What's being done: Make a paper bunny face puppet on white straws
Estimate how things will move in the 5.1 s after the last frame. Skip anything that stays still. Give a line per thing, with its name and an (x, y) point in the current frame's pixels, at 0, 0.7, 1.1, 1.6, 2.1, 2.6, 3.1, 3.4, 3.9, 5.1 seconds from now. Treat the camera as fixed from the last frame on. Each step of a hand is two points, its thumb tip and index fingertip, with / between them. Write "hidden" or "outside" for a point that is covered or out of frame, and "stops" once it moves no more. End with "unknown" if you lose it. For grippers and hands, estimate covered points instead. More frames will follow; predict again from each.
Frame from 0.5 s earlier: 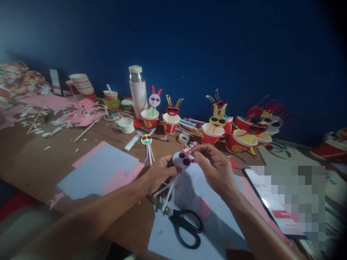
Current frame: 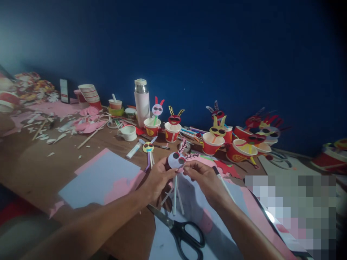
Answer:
paper bunny face with sunglasses and patterned pink ears: (177, 160) (186, 162) (183, 166) (183, 168) (184, 167) (184, 166) (180, 164) (177, 160) (180, 162) (179, 161)
bunch of white straws: (175, 194) (171, 190) (166, 194) (165, 197) (164, 197) (164, 197) (165, 193) (167, 189) (167, 192) (167, 193)
left hand: (183, 170)/(181, 160) (181, 173)/(184, 165) (179, 167)/(178, 174) (181, 171)/(179, 176) (180, 170)/(180, 175) (180, 168)/(182, 175) (180, 168)/(179, 172) (176, 163)/(174, 170) (179, 167)/(178, 172) (177, 164)/(178, 170)
right hand: (185, 167)/(184, 170) (196, 166)/(194, 169) (193, 169)/(190, 172) (193, 170)/(186, 169) (191, 171)/(184, 173) (190, 171)/(183, 171) (190, 172)/(184, 169) (187, 171)/(188, 170) (185, 172)/(183, 171) (187, 169)/(186, 172)

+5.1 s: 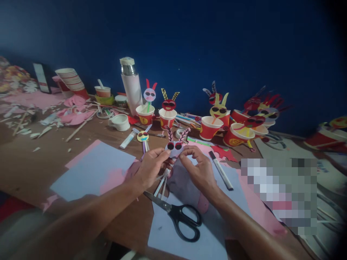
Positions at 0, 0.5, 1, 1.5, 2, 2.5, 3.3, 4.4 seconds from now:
paper bunny face with sunglasses and patterned pink ears: (174, 149) (177, 151) (177, 151) (177, 152) (175, 152) (178, 153) stops
left hand: (173, 152)/(173, 158) (176, 154)/(175, 160) (173, 154)/(176, 159) (179, 158)/(177, 159) (176, 157)/(175, 159) stops

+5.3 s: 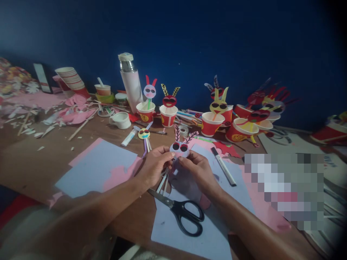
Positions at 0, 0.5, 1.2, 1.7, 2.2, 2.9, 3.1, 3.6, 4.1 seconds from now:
left hand: (176, 155)/(173, 156) (176, 154)/(174, 154) (172, 149)/(174, 154) (177, 155)/(174, 157) (178, 156)/(175, 158) (177, 155)/(177, 156) (177, 157)/(176, 158) (176, 156)/(176, 157) (169, 149)/(169, 148)
right hand: (180, 158)/(180, 161) (180, 159)/(179, 158) (181, 157)/(180, 160) (180, 158)/(181, 162) (186, 156)/(186, 160) (187, 155)/(187, 160) (186, 156)/(187, 161) (186, 156)/(186, 161) (188, 157)/(189, 164)

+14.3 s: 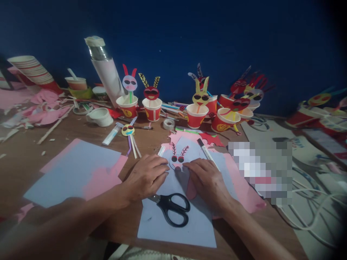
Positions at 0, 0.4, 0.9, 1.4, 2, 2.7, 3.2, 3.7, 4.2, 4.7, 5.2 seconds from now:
bunch of white straws: (161, 153) (160, 155) (155, 166) (151, 151) (147, 141) (153, 148) (154, 153) (150, 154) stops
left hand: (166, 172)/(171, 171) (160, 164)/(164, 165) (157, 159)/(151, 162) (151, 154)/(148, 155) (147, 144)/(143, 143) (153, 151)/(154, 145) (153, 154)/(159, 146) (165, 172)/(172, 165) (168, 176)/(174, 165) (168, 174)/(174, 168) (166, 172)/(172, 166)
right hand: (193, 169)/(183, 166) (191, 169)/(186, 168) (182, 181)/(185, 183) (169, 211)/(170, 200) (172, 211)/(168, 202) (179, 204)/(174, 192) (178, 203)/(172, 189) (177, 204)/(172, 190) (176, 203)/(171, 189) (177, 200)/(171, 191) (176, 200)/(172, 193)

